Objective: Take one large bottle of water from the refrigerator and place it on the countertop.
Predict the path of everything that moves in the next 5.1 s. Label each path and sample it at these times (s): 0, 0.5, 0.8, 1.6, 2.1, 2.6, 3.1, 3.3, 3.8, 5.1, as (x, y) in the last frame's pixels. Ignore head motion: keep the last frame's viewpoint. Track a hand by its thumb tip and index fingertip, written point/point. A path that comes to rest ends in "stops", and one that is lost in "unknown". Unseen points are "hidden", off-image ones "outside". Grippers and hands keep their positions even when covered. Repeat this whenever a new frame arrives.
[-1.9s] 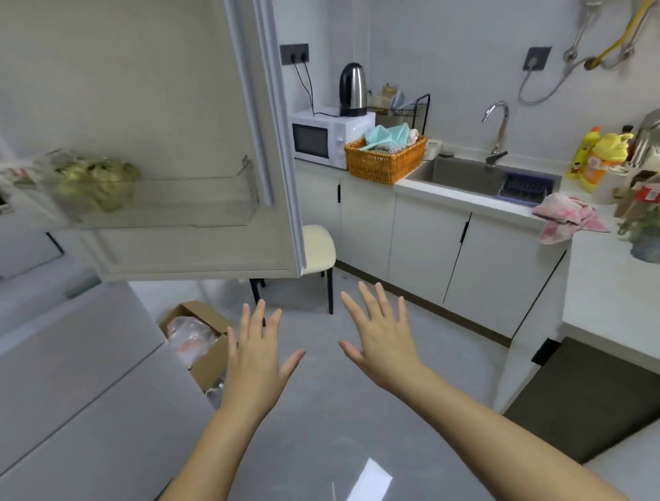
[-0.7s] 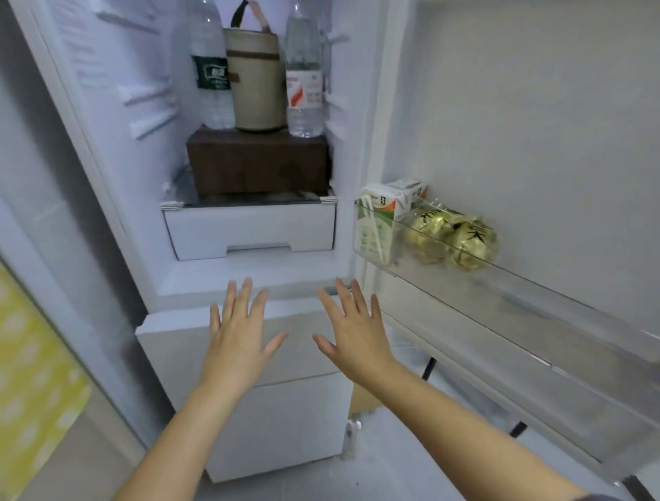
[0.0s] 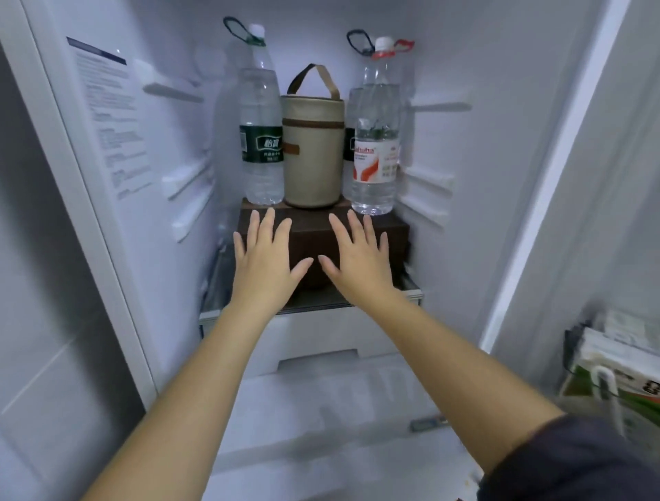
large water bottle with green label and green handle: (261, 126) (261, 126) (261, 126) (260, 125) (268, 132) (270, 132) (289, 126) (306, 128) (325, 135) (382, 212)
left hand: (307, 255)/(284, 217) (299, 240)/(274, 203) (283, 188)/(248, 164) (281, 177)/(251, 161) (295, 194)/(256, 171) (294, 194)/(256, 172) (297, 201)/(257, 163) (308, 202)/(272, 163) (312, 208)/(284, 165) (308, 260)/(340, 255)
right hand: (322, 254)/(335, 213) (313, 193)/(321, 162) (312, 196)/(319, 167) (313, 195)/(320, 169) (312, 199)/(319, 172) (269, 48)/(296, 44) (272, 38)/(297, 34) (309, 45)/(331, 41) (340, 39)/(348, 46) (418, 103)/(413, 108)

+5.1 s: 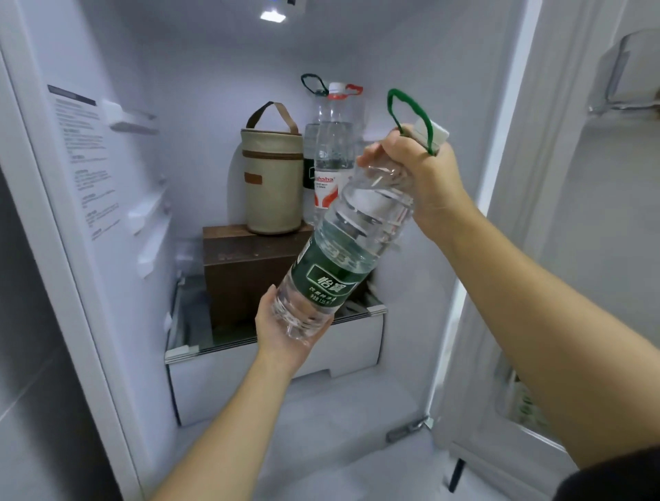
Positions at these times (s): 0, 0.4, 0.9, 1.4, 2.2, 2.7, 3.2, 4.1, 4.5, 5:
large water bottle with green label and green handle: (351, 238) (379, 270) (595, 439) outside outside hidden hidden hidden hidden hidden
left hand: (281, 286)/(311, 279) (291, 319)/(315, 305) (403, 443)/(420, 408) outside outside unknown
right hand: (380, 146)/(376, 150) (429, 178)/(431, 181) outside outside unknown

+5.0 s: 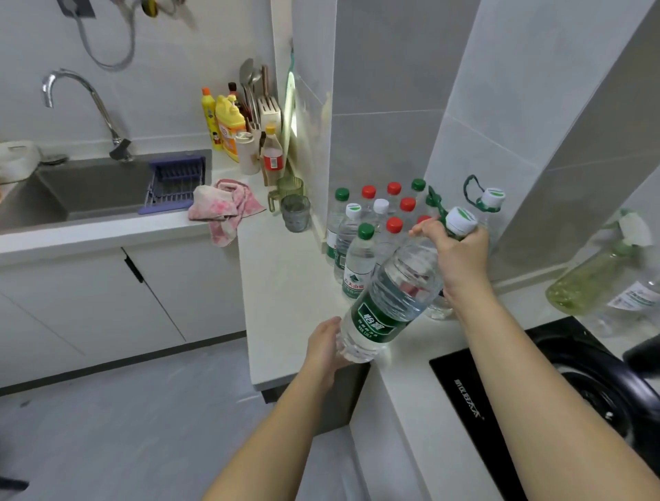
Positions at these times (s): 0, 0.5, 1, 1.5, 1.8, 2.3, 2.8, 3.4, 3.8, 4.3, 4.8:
large water bottle with green label and green handle: (397, 292) (417, 284) (415, 279) (416, 266) (416, 265) (415, 263) (422, 263) stops
left hand: (346, 328)/(353, 327) (388, 325)/(389, 313) (416, 328)/(388, 301) (409, 316)/(384, 293) (411, 315)/(385, 290) (413, 315)/(386, 292) (363, 298)/(336, 278) (362, 298)/(339, 274) (361, 299)/(337, 275) (344, 322)/(326, 290) (328, 393)/(309, 337)
right hand: (418, 226)/(421, 226) (419, 224)/(433, 224) (415, 224)/(422, 224) (414, 213)/(421, 212) (414, 212)/(422, 210) (417, 213)/(432, 206) (404, 278)/(448, 257) (395, 303)/(434, 291) (392, 310)/(421, 307) (378, 328)/(415, 319) (361, 369)/(385, 330)

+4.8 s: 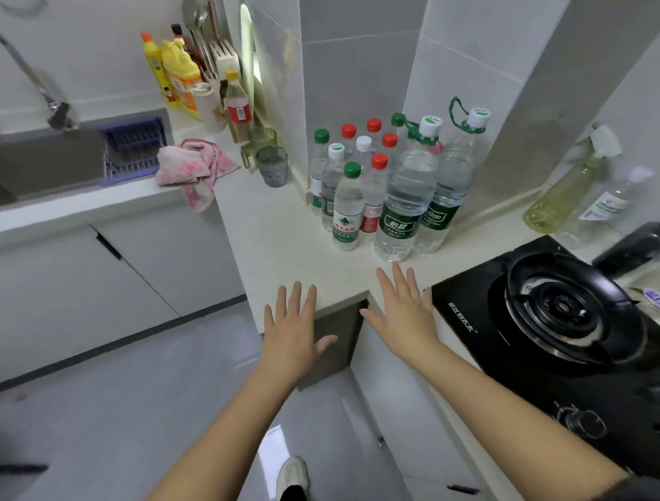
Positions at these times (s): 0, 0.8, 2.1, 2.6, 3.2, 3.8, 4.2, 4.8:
left hand: (336, 329)/(309, 282) outside unknown
right hand: (364, 304)/(382, 265) outside/(224, 435) unknown

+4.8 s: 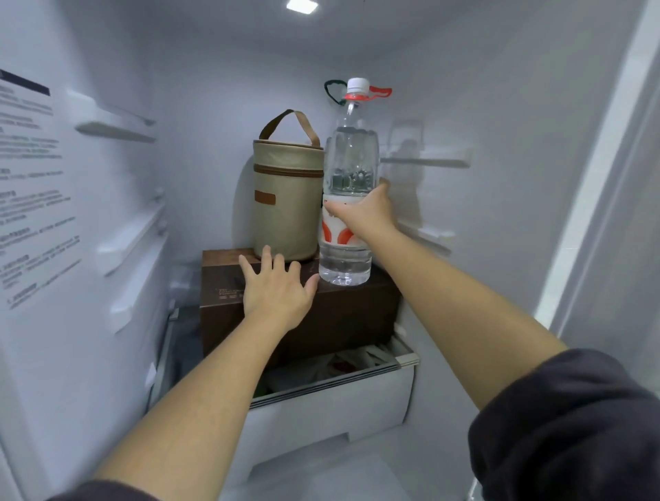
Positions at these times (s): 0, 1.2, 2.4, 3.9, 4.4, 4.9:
large water bottle with red-white label and red handle: (350, 188) (350, 191) (450, 220) hidden hidden hidden
left hand: (315, 272)/(296, 263) (369, 263)/(331, 245) (435, 320)/(403, 255) unknown
right hand: (333, 205)/(375, 183) (335, 107)/(358, 108) (522, 124)/(511, 126) unknown

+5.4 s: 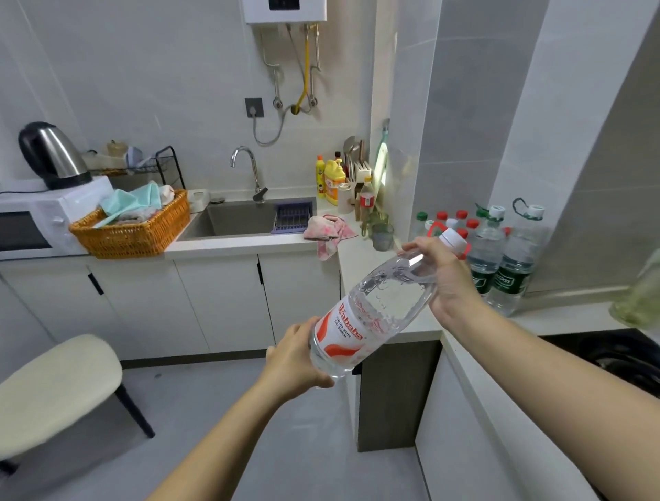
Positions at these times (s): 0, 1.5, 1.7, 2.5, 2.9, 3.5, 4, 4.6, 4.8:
large water bottle with red-white label and red handle: (378, 307) (430, 276) (435, 274) (451, 273) (449, 270) (451, 272) stops
left hand: (338, 376)/(327, 320) (431, 309)/(418, 297) (439, 303)/(425, 296) (452, 311)/(436, 295) (451, 305)/(436, 290) (454, 301)/(434, 272) (454, 304)/(436, 272) (455, 304)/(426, 274) (454, 306)/(425, 274)
right hand: (408, 242)/(407, 249) (429, 241)/(432, 239) (432, 238)/(437, 239) (448, 236)/(451, 237) (447, 234)/(452, 234) (469, 288)/(496, 272) (474, 302)/(496, 295) (480, 303)/(528, 296) (480, 302)/(527, 296)

